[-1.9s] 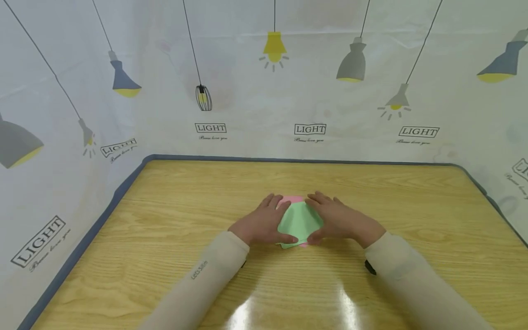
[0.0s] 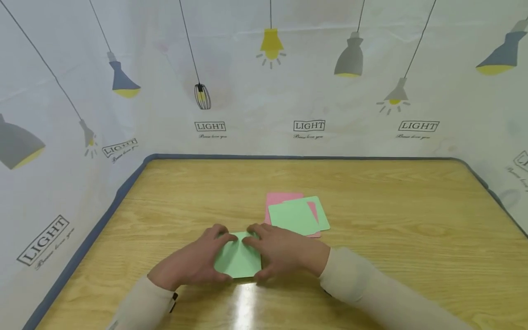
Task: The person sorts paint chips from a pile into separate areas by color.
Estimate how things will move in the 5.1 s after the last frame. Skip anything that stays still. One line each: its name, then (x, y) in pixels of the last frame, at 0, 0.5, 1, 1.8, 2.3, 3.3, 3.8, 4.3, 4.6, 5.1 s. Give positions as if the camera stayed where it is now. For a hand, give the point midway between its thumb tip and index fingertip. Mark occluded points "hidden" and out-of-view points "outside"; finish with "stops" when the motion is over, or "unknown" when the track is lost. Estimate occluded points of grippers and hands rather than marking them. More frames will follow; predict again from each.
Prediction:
green paint chip: (239, 255) (233, 260) (234, 261) (240, 268) (240, 268) (240, 268) (240, 268) (240, 268) (240, 268) hidden
green paint chip: (294, 219) (294, 219) (294, 219) (292, 222) (296, 218) (288, 217) (286, 219) (259, 238) (247, 253) (241, 262)
left hand: (237, 254) (233, 258) (234, 255) (275, 227) (284, 224) (280, 221) (276, 223) (247, 241) (238, 253) (232, 258)
right hand: (251, 254) (246, 259) (246, 259) (294, 216) (298, 217) (293, 217) (289, 219) (262, 236) (252, 249) (248, 256)

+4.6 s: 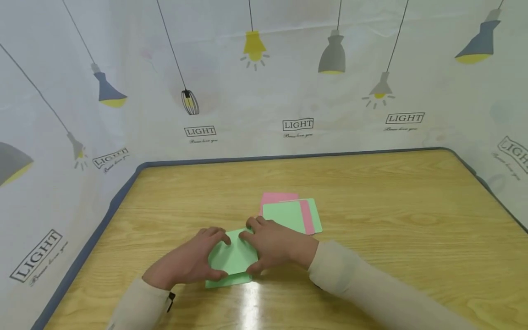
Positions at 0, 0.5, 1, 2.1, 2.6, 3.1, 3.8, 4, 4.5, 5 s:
green paint chip: (234, 252) (230, 262) (229, 264) (231, 269) (231, 269) (231, 269) (231, 269) (231, 269) hidden hidden
green paint chip: (285, 216) (285, 216) (285, 216) (283, 221) (283, 221) (281, 221) (256, 230) (244, 237) (222, 259) (222, 262)
left hand: (232, 254) (227, 260) (226, 259) (282, 220) (282, 219) (281, 218) (257, 231) (247, 236) (228, 256) (227, 257)
right hand: (247, 250) (242, 258) (243, 259) (285, 220) (285, 220) (284, 217) (263, 228) (254, 235) (233, 256) (233, 260)

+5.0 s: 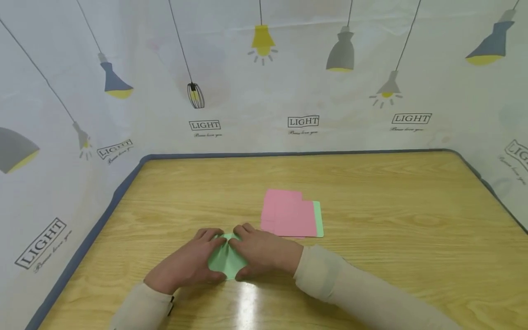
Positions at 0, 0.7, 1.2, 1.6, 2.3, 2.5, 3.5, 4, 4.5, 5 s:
pink paint chip: (295, 218) (295, 218) (289, 218) (295, 219) (296, 216) (307, 219) (370, 262) (368, 262) (361, 261) (351, 258)
left hand: (229, 252) (241, 237) (281, 219) (293, 216) (297, 215) (305, 218) (355, 263) (351, 263) (341, 257) (311, 227)
right hand: (236, 255) (246, 244) (290, 217) (297, 216) (298, 214) (309, 217) (364, 257) (367, 263) (364, 262) (331, 225)

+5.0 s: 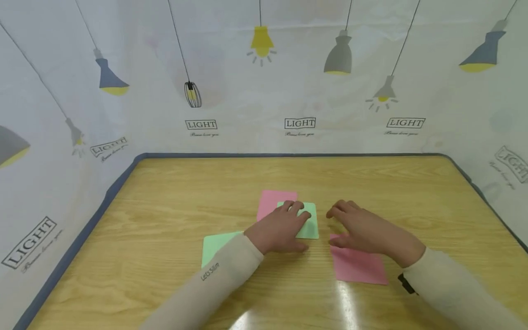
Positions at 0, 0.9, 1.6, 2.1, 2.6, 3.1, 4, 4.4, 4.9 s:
green paint chip: (303, 221) (296, 221) (297, 220) (283, 217) (233, 233) (220, 248) (223, 250) (225, 246) (225, 246)
left hand: (306, 228) (293, 223) (295, 222) (280, 221) (238, 235) (230, 245) (231, 247) (244, 232) (274, 209)
right hand: (327, 227) (300, 224) (298, 221) (286, 220) (244, 233) (234, 244) (238, 244) (258, 226) (278, 208)

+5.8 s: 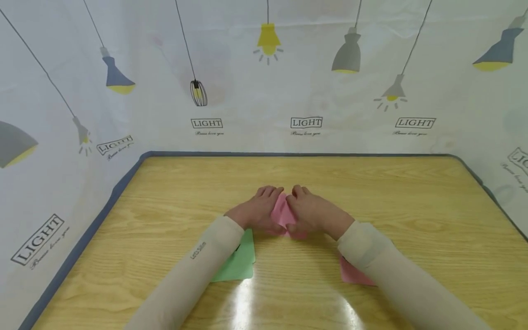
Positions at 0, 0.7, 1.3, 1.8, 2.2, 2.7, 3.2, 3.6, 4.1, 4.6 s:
pink paint chip: (282, 210) (293, 214) (335, 234) (364, 261) (368, 261) (366, 263) (355, 267) stops
left hand: (285, 208) (291, 212) (323, 233) (352, 259) (354, 261) (353, 260) (338, 238) (299, 213) (281, 213) (278, 212)
right hand: (288, 211) (295, 216) (336, 234) (363, 256) (364, 259) (364, 261) (356, 238) (335, 214) (294, 213) (286, 216)

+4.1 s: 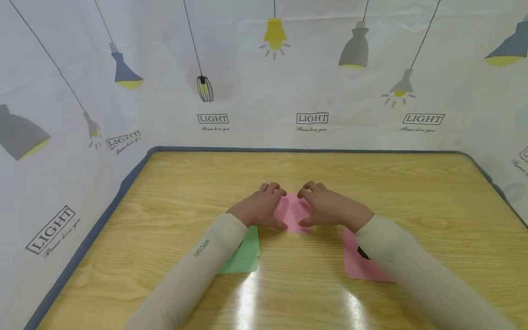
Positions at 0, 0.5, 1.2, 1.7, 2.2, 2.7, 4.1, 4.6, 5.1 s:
pink paint chip: (290, 212) (285, 210) (285, 209) (287, 208) (303, 207) (340, 232) (369, 258) (368, 258) (362, 256)
left hand: (286, 209) (283, 208) (285, 210) (287, 208) (301, 209) (332, 231) (359, 255) (358, 254) (339, 233)
right hand: (299, 209) (291, 211) (289, 209) (288, 209) (302, 210) (334, 231) (361, 252) (359, 253) (343, 236)

